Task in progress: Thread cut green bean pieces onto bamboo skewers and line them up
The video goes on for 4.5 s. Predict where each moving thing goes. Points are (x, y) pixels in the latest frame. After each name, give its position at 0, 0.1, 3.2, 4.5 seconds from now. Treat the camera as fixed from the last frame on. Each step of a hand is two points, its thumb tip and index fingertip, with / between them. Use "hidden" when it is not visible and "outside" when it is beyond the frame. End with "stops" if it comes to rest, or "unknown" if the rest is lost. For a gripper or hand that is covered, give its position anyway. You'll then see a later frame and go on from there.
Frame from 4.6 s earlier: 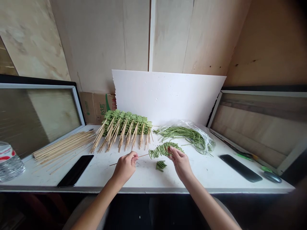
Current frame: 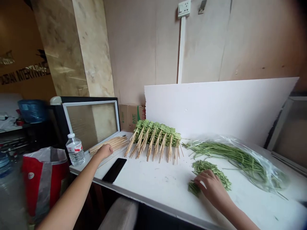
thin bamboo skewer: hidden hidden (123, 134) (191, 179)

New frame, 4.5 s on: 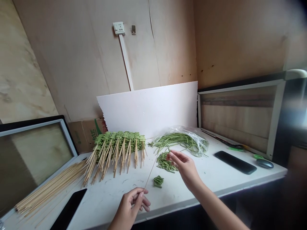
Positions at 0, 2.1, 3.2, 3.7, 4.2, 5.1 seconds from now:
thin bamboo skewer: hidden hidden hidden hidden (80, 161) (144, 173)
cut green bean piece: (169, 151) hidden hidden hidden hidden (162, 158)
left hand: (144, 191)/(148, 194) (54, 190)/(52, 188) (56, 189)/(54, 186) (58, 187)/(56, 185) (80, 164)/(83, 166) (136, 182)/(138, 189)

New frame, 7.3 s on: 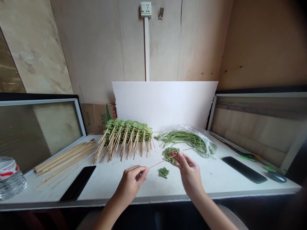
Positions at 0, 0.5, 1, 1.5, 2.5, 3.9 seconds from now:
cut green bean piece: (177, 154) (170, 158) (164, 164) (157, 159) (159, 164) (159, 165)
left hand: (147, 171)/(148, 177) (151, 172)/(149, 182) (153, 173)/(155, 182) (150, 168)/(152, 174) (149, 171)/(151, 176) (150, 172)/(150, 176)
right hand: (178, 154)/(175, 154) (171, 159)/(169, 160) (166, 162)/(164, 164) (169, 158)/(164, 156) (179, 151)/(176, 152) (177, 153)/(174, 154)

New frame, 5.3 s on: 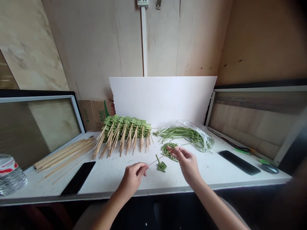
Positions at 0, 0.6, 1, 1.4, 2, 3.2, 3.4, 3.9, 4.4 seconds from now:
cut green bean piece: (172, 149) (172, 150) (170, 151) (161, 159) (157, 162) (153, 157) (154, 157) (157, 159) (157, 160)
cut green bean piece: hidden hidden hidden hidden hidden (162, 164) (169, 153) (172, 149) (172, 151)
left hand: (147, 166)/(148, 172) (145, 167)/(147, 171) (144, 166)/(146, 171) (145, 168)/(148, 173) (143, 168)/(147, 173) (141, 164)/(143, 169) (142, 164)/(144, 169) (145, 165)/(146, 171) (145, 166)/(146, 171)
right hand: (175, 148)/(173, 149) (173, 150)/(171, 151) (172, 151)/(170, 152) (162, 160)/(162, 162) (159, 163)/(158, 163) (162, 162)/(162, 163) (169, 152)/(167, 154) (175, 149)/(172, 149) (174, 150)/(172, 150)

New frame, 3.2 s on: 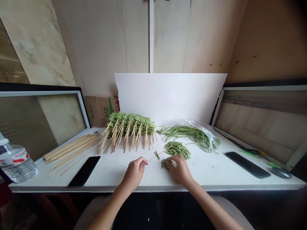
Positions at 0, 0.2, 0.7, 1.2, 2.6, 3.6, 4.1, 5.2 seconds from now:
cut green bean piece: (166, 162) (174, 151) (178, 148) (178, 149) (175, 151) (174, 150) (175, 150) (173, 152)
right hand: (167, 160)/(166, 161) (174, 151)/(172, 152) (180, 148)/(177, 148) (180, 149)/(178, 148) (177, 150)/(176, 150) (177, 150)/(175, 150) (179, 148)/(177, 148) (174, 152)/(173, 152)

